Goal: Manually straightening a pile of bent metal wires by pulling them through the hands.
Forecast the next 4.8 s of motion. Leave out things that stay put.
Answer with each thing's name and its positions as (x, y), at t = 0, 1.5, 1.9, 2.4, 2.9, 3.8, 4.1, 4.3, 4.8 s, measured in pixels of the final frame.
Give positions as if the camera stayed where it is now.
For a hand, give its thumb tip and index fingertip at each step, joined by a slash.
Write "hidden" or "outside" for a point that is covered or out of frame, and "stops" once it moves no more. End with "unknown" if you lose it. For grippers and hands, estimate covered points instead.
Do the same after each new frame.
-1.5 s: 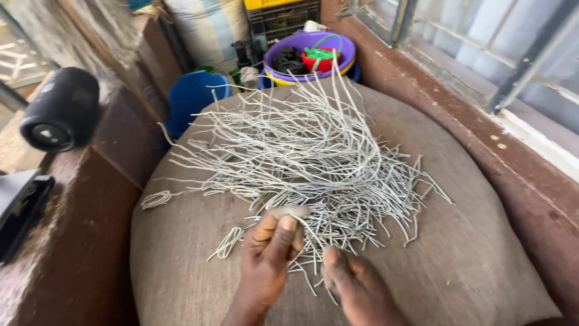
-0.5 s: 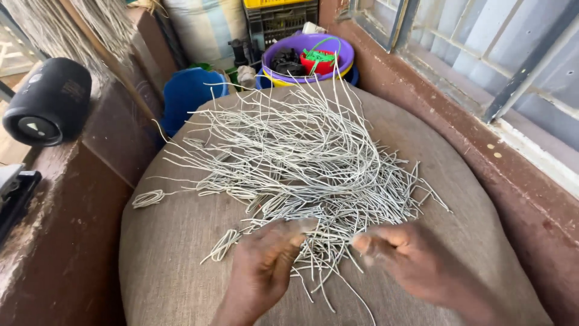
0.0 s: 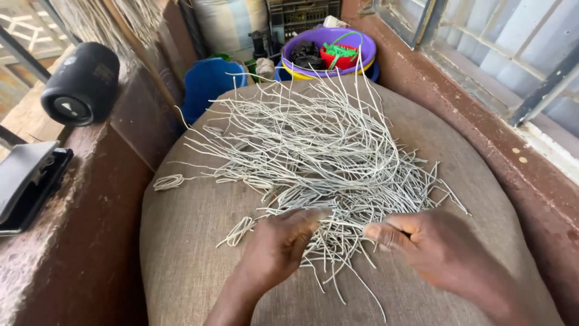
short grey metal wire: (347, 224) (346, 231) (344, 227) (335, 214) (347, 228) (350, 213) (360, 248) (356, 240) (352, 240)
left hand: (312, 228)/(329, 211) (341, 230)/(332, 204) (339, 229)/(331, 229) (328, 224)/(339, 220) (327, 233)/(342, 226) (344, 229)/(348, 206) (329, 257)/(359, 243) (336, 248)/(353, 238) (327, 245)/(350, 234)
right hand: (366, 230)/(386, 258) (355, 243)/(384, 253) (356, 228)/(348, 226) (344, 223)/(334, 226) (359, 233)/(352, 243) (359, 223)/(359, 214) (369, 252)/(360, 244) (364, 245)/(373, 264) (361, 247)/(367, 264)

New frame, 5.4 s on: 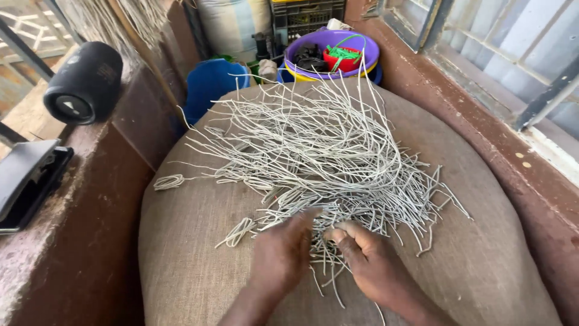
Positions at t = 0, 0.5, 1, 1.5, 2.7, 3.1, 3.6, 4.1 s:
bunch of long bent metal wires: (308, 141) (308, 141) (308, 141) (304, 136) (299, 118) (299, 118) (311, 127) (309, 128)
left hand: (306, 222)/(318, 210) (317, 227)/(317, 215) (330, 181)/(334, 157) (321, 180)/(330, 170) (264, 158)/(274, 152) (273, 170)/(285, 166) (279, 176)/(292, 177) (273, 169)/(287, 171)
right hand: (337, 235)/(325, 238) (345, 194)/(346, 174) (363, 189)/(359, 187) (358, 190)/(360, 183) (376, 133)/(353, 121) (387, 105)/(377, 102) (383, 152)/(370, 130) (369, 159)/(368, 131)

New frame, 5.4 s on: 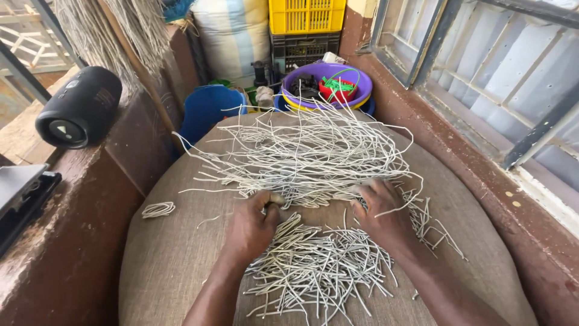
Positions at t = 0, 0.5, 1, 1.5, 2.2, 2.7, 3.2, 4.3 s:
left hand: (277, 210)/(286, 207) (287, 215)/(294, 215) (292, 209)/(293, 201) (298, 202)/(301, 186) (295, 204)/(293, 194) (309, 210)/(307, 196) (302, 207)/(299, 197) (302, 212)/(301, 197)
right hand: (353, 204)/(355, 190) (358, 203)/(361, 197) (361, 195)/(353, 189) (395, 198)/(390, 190) (370, 200)/(377, 195) (355, 205)/(359, 200) (455, 144)/(437, 161) (465, 111)/(452, 111)

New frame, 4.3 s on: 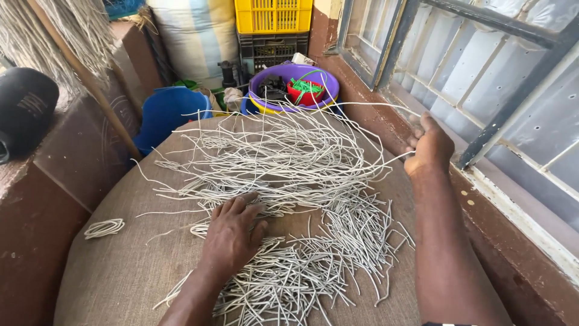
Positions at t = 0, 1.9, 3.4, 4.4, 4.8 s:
long curved metal wire: (422, 131) hidden (453, 174) (444, 192) (444, 178)
left hand: (265, 222)/(264, 207) (289, 215)/(289, 186) (262, 209)/(263, 199) (282, 221)/(280, 204) (258, 210)/(244, 199)

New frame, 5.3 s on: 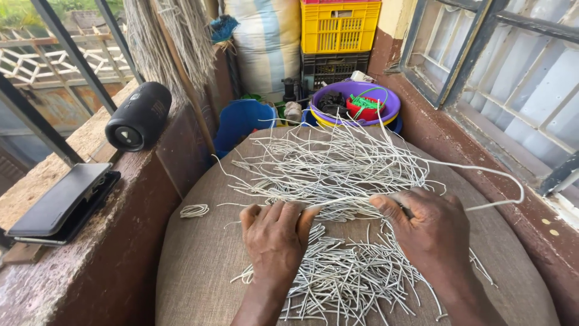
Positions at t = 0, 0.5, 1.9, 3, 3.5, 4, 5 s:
long curved metal wire: (511, 202) (503, 199) (453, 200) (466, 197) (430, 195) (425, 201) (475, 210)
left hand: (318, 207)/(301, 213) (322, 211)/(317, 197) (316, 218)/(319, 216) (331, 229)/(322, 233) (320, 226)/(319, 228) (322, 244)/(328, 244) (319, 239)/(325, 259)
right hand: (375, 205)/(381, 209) (358, 213)/(361, 208) (343, 219)/(347, 230) (349, 224)/(345, 206) (361, 219)/(360, 193) (408, 190)/(416, 172) (464, 181)/(456, 163)

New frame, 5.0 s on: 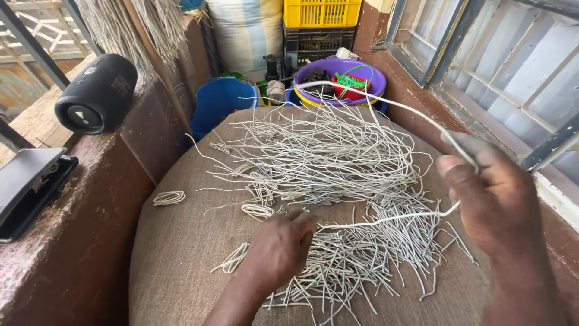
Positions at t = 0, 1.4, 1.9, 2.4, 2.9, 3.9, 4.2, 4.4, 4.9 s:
long curved metal wire: (466, 192) (376, 186) (466, 164) (377, 184) (470, 175) (451, 169) (434, 169) (429, 164) (435, 160)
left hand: (304, 225)/(310, 245) (237, 189)/(254, 192) (316, 216)/(315, 214) (249, 196)/(265, 188) (299, 207)/(306, 200) (302, 226)/(306, 225) (296, 206)/(310, 213) (293, 211)/(304, 221) (306, 215)/(313, 225)
right hand: (455, 161)/(447, 142) (385, 173)/(363, 201) (483, 143)/(448, 169) (395, 171)/(369, 196) (489, 160)/(448, 184) (447, 159)/(441, 187) (449, 148)/(428, 181) (438, 158)/(414, 189) (447, 149)/(429, 179)

